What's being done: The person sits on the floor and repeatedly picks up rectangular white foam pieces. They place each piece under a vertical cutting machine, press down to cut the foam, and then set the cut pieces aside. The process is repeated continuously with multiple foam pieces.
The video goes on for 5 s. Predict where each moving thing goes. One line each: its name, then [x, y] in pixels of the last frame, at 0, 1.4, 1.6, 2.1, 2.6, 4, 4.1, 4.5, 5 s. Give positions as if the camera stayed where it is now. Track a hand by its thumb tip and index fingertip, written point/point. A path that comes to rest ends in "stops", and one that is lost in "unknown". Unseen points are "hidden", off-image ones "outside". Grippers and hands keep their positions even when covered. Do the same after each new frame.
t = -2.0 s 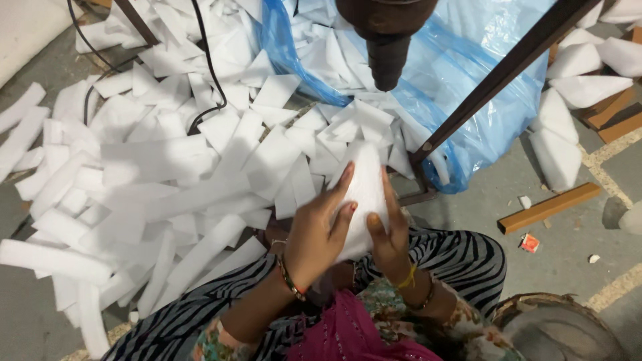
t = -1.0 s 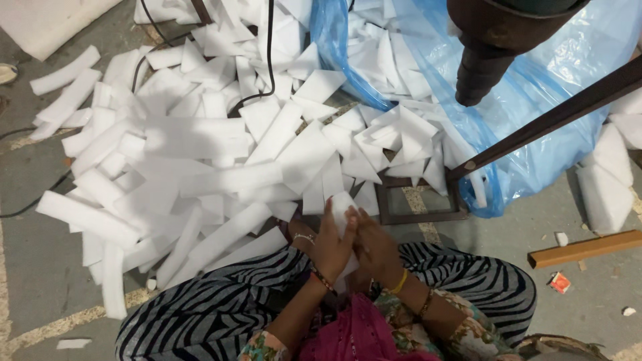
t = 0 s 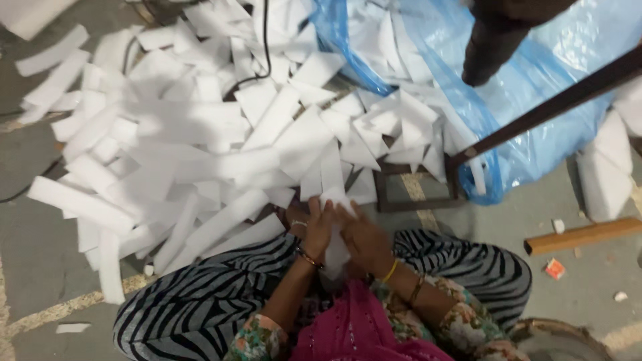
white foam corner cap: [338, 233] [627, 192] hidden hidden hidden hidden hidden hidden hidden
rectangular white foam strip: [332, 168] [332, 168] [332, 168] [332, 168] [334, 171] [336, 235] [334, 235] [336, 211] [338, 237]
white foam triangle: hidden hidden hidden hidden [387, 158] [357, 214] [360, 217] [367, 192] [351, 201]
left hand: [329, 201]/[325, 193] [320, 223]/[327, 209] [316, 220]/[323, 206] [336, 211]/[334, 207] [338, 183]/[339, 164] [332, 202]/[329, 205] [336, 205]/[329, 207] [316, 187]/[311, 182] [332, 188]/[345, 185]
right hand: [343, 231]/[335, 210] outside/[612, 220] [591, 213]/[581, 196] [355, 167]/[355, 160] [396, 185]/[404, 170] [362, 221]/[362, 212] [359, 228]/[358, 217] [376, 199]/[386, 179] [360, 207]/[361, 184]

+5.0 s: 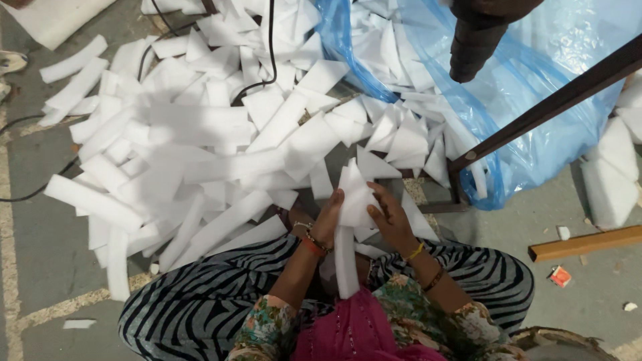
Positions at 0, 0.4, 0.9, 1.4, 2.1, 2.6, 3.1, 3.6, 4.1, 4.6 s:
rectangular white foam strip: [345, 236] [347, 231] [348, 229] [347, 229] [359, 229] [373, 223] [394, 208] [426, 164] [388, 211] [353, 219]
white foam triangle: [358, 201] [366, 204] [364, 203] [364, 206] [370, 204] [391, 198] [411, 179] [451, 111] [406, 200] [376, 211]
left hand: [340, 187]/[353, 186] [333, 186]/[357, 185] [334, 186]/[356, 182] [336, 185]/[346, 163] [335, 190]/[353, 171] [340, 183]/[376, 168] [361, 161]/[398, 152] [385, 66]/[445, 48] [390, 204]/[380, 158] [365, 195]/[343, 166]
right hand: [368, 207]/[369, 185] [372, 214]/[376, 189] [370, 213]/[371, 186] [370, 216]/[373, 191] [374, 210]/[378, 187] [393, 207]/[399, 184] [413, 191]/[421, 169] [461, 113]/[471, 79] [410, 213]/[420, 180] [381, 226]/[387, 192]

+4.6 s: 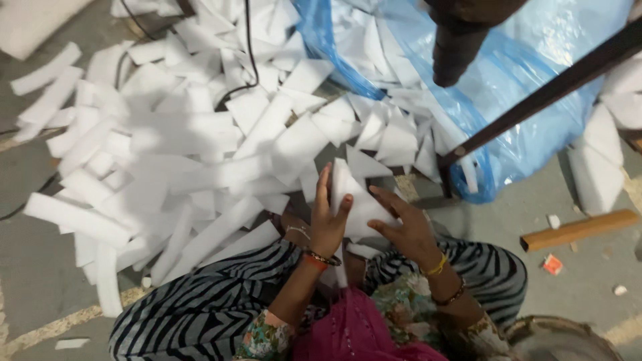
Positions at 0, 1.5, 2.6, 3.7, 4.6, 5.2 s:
rectangular white foam strip: [339, 221] [296, 217] [365, 204] [328, 225] [331, 226] [333, 222]
white foam triangle: [364, 209] [287, 172] [353, 220] hidden hidden hidden
white foam triangle: [366, 164] [361, 156] [415, 195] [353, 213] [353, 215] [358, 209]
left hand: [351, 194]/[328, 165] [251, 170]/[277, 164] [352, 202]/[354, 187] [333, 184]/[327, 167] [331, 182]/[331, 167] [330, 202]/[339, 163]
right hand: [370, 224]/[374, 189] [361, 177]/[367, 153] [386, 223]/[385, 214] [363, 220]/[370, 190] [362, 224]/[367, 193] [368, 222]/[375, 193]

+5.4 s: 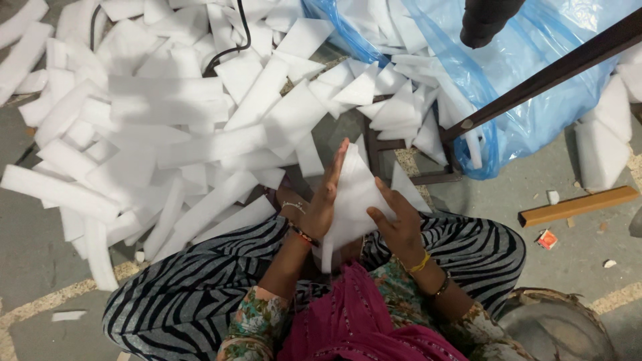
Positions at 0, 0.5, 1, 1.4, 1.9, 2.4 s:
rectangular white foam strip: [334, 209] [340, 209] [367, 154] [389, 86] [381, 139] [322, 187]
white foam triangle: hidden hidden [385, 180] [419, 108] [395, 161] hidden
white foam triangle: [359, 196] [364, 196] [398, 135] [438, 39] [412, 112] [345, 170]
left hand: [331, 184]/[341, 145] [333, 178]/[354, 142] [350, 95]/[394, 78] outside [369, 82]/[383, 28] [329, 162]/[306, 128]
right hand: [367, 209]/[378, 179] [373, 207]/[382, 177] [400, 150]/[417, 117] [444, 44]/outside [417, 129]/[431, 84] [352, 190]/[347, 151]

